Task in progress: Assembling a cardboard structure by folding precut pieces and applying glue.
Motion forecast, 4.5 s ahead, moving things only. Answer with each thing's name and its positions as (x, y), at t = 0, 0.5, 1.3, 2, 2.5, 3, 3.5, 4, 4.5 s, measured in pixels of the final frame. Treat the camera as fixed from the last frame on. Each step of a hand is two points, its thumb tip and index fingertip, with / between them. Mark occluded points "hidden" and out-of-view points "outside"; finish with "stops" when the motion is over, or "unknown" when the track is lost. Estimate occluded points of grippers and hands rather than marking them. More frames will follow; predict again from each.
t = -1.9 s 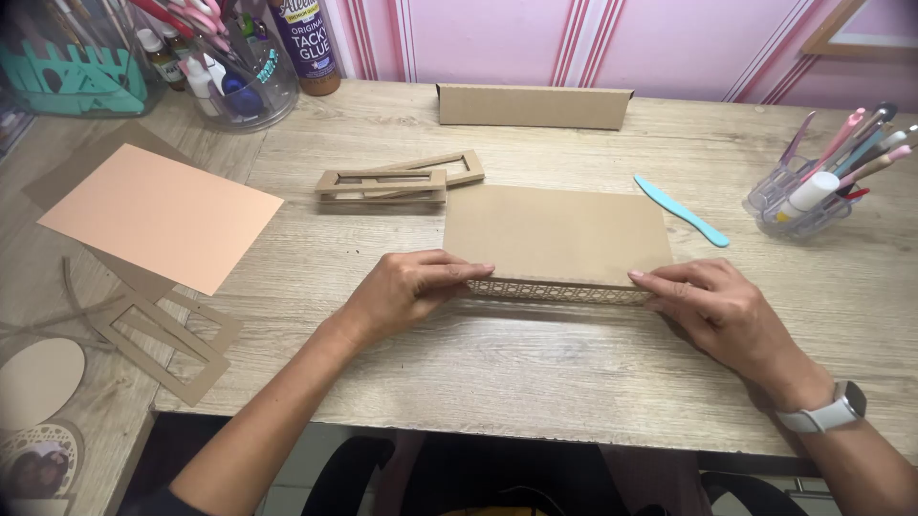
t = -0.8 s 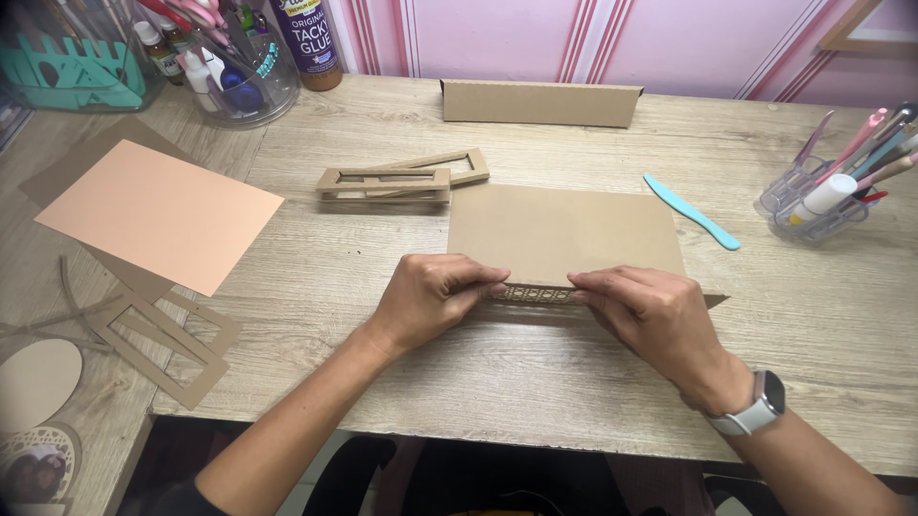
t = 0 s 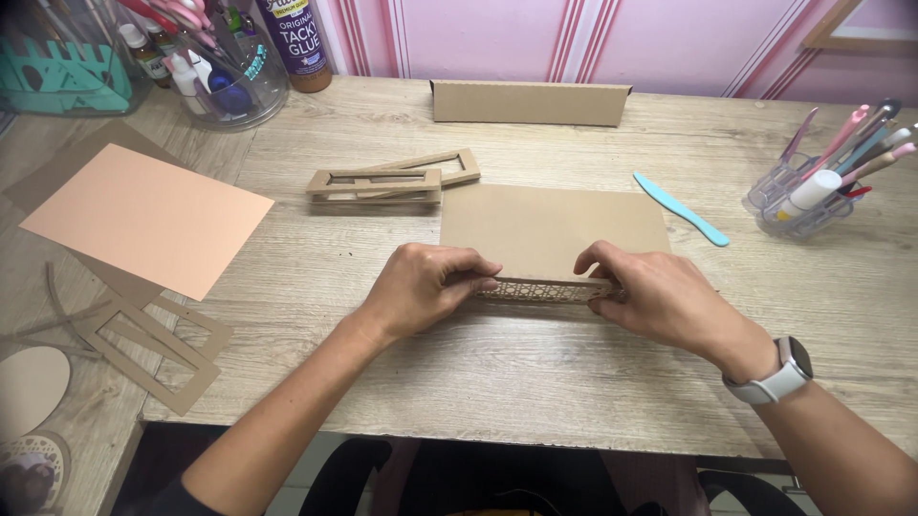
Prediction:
cardboard base with lattice side wall: (554, 239) (555, 243) (558, 241) (554, 242) (557, 242) (556, 243) (589, 271) (557, 281) (550, 291)
left hand: (488, 287)/(493, 281) (492, 289)/(499, 273) (497, 290)/(497, 279) (494, 291)/(496, 279) (457, 301)/(498, 270) (453, 299)/(495, 266) (465, 267)/(458, 227) (502, 256)/(496, 204) (499, 241)/(519, 199)
right hand: (601, 311)/(585, 271) (668, 316)/(656, 279) (673, 301)/(666, 283) (609, 302)/(601, 281) (674, 310)/(661, 277) (676, 314)/(663, 278) (672, 399)/(649, 315) (522, 354)/(495, 322) (508, 313)/(476, 300)

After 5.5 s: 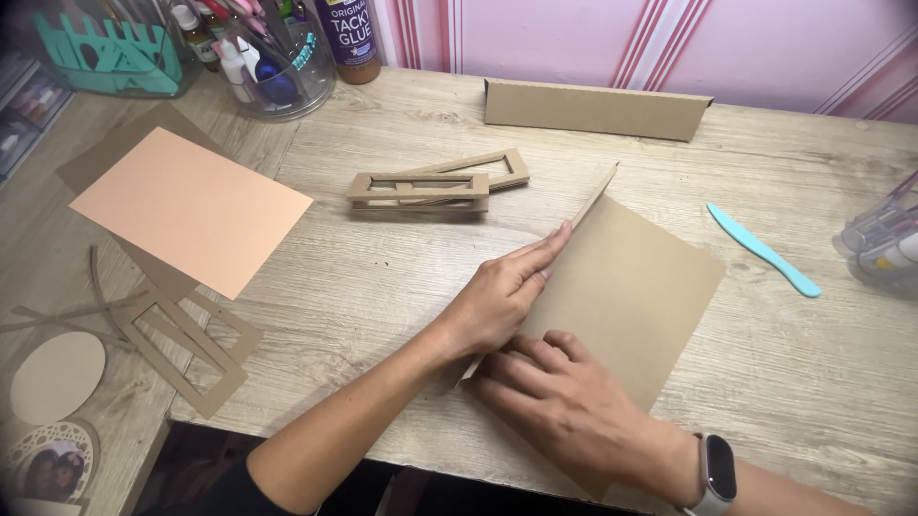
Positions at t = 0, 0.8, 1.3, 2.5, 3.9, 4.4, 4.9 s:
right hand: (507, 400)/(469, 381) (612, 241)/(593, 225) (601, 254)/(580, 241) (582, 283)/(562, 272) (488, 391)/(461, 378) (499, 377)/(470, 366) (562, 318)/(538, 311)

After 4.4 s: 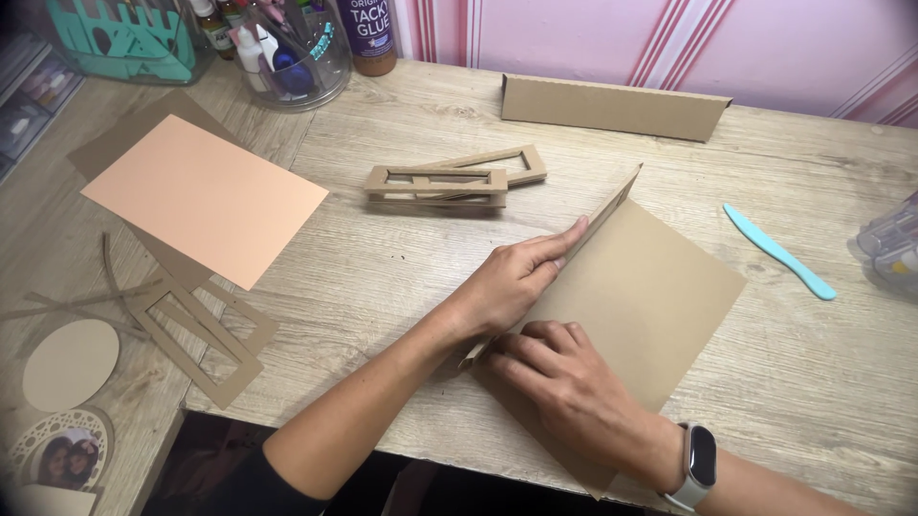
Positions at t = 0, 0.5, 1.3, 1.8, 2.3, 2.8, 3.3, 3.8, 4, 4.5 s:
cardboard base with lattice side wall: (608, 327) (606, 332) (602, 339) (602, 337) (607, 344) stops
left hand: (557, 262)/(587, 221) (559, 262)/(595, 224) (561, 264)/(590, 227) (554, 270)/(589, 230) (534, 303)/(592, 239) (530, 305)/(593, 237) (475, 372)/(550, 284) (464, 379)/(520, 324) (463, 382)/(520, 323) (458, 385)/(521, 322)
right hand: (516, 371)/(487, 359) (578, 314)/(554, 306) (647, 197)/(619, 177) (648, 202)/(619, 178) (617, 222)/(616, 195) stops

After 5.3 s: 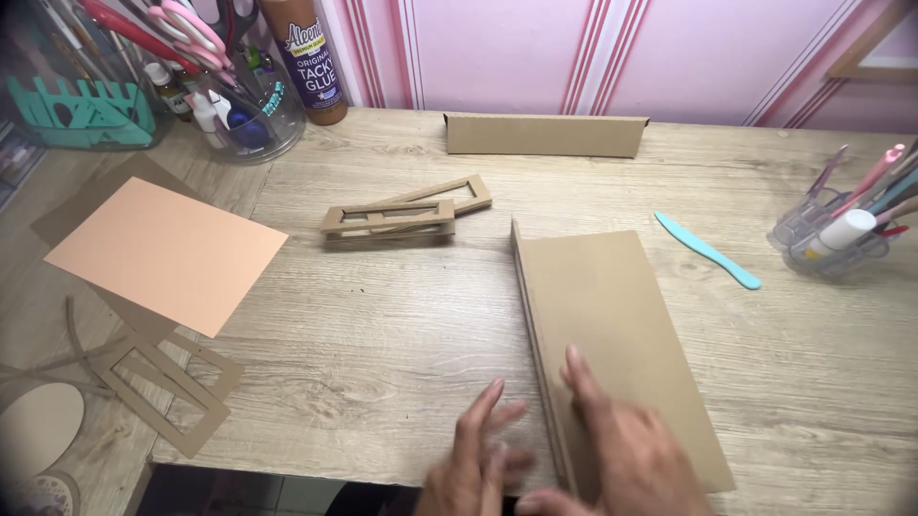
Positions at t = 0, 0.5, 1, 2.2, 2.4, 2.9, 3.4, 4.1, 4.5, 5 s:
cardboard base with lattice side wall: (610, 351) (547, 309) (540, 289) (522, 281) (524, 280) (526, 281) (526, 281) (525, 282) (533, 286) (558, 307)
left hand: (501, 442)/(497, 383) (432, 353)/(447, 316) (443, 338)/(451, 312) (493, 328)/(508, 309) (494, 333)/(506, 318) (494, 327)/(508, 314) (494, 326)/(508, 313) (476, 343)/(495, 288) (399, 325)/(410, 306) (414, 300)/(432, 257)
right hand: (522, 509)/(577, 360) (677, 389)/(662, 340) (667, 350)/(665, 334) (575, 346)/(566, 314) (571, 334)/(569, 326) (569, 336)/(561, 315) (573, 337)/(559, 310) (637, 345)/(617, 298) (694, 348)/(692, 332) (690, 407)/(691, 400)

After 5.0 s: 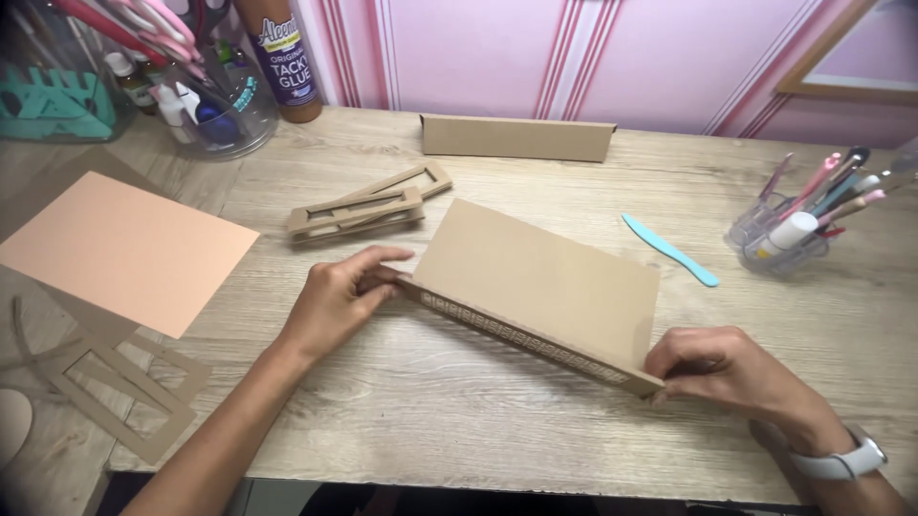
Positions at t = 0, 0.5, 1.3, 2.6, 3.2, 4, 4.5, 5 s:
cardboard base with lattice side wall: (534, 298) (517, 311) (489, 293) (441, 228) stops
long folded cardboard strip: (516, 138) (516, 138) (516, 138) (562, 226) (549, 254) (545, 239) (523, 237) (569, 232)
left hand: (392, 295)/(410, 252) (486, 317)/(434, 235) (436, 251)/(479, 193) (536, 236)/(534, 209) (535, 262)/(532, 230) (537, 273)/(533, 244) (537, 280)/(533, 257) (465, 217)/(418, 158)
right hand: (657, 393)/(658, 387) (510, 452)/(476, 415) (520, 356)/(500, 298) (576, 256)/(576, 229) (557, 282)/(549, 244) (558, 295)/(565, 215) (568, 286)/(556, 223) (673, 265)/(645, 220)

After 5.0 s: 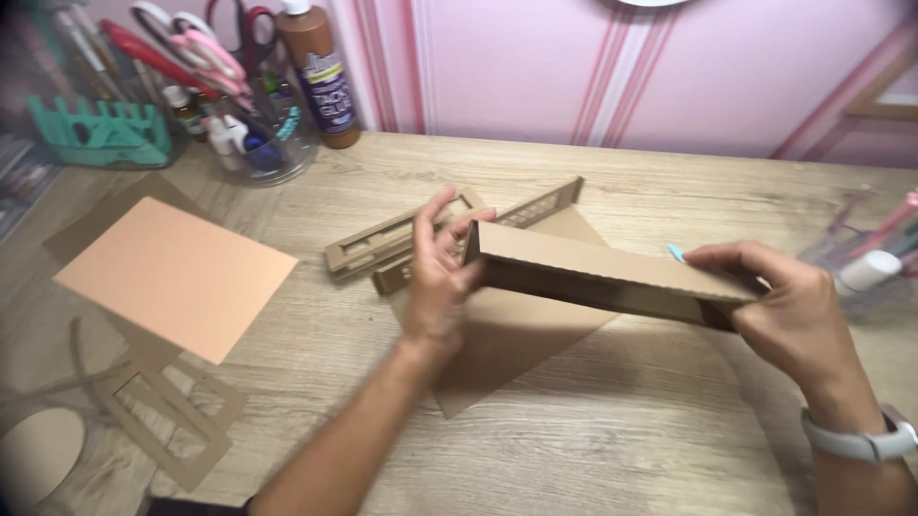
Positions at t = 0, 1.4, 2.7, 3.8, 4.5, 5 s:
long folded cardboard strip: (610, 275) (606, 256) (612, 286) (594, 260) stops
small white glue bottle with yellow tip: (863, 274) (863, 274) (864, 270) (540, 381) (550, 375) (557, 369)
left hand: (498, 258)/(451, 193) (526, 310)/(534, 281) (547, 340)/(550, 289) (526, 347)/(547, 276) stops
right hand: (726, 310)/(693, 261) (545, 334)/(549, 326) (840, 268)/(884, 284) (547, 401)/(551, 377) (558, 398)/(558, 369) (563, 393)/(566, 363)

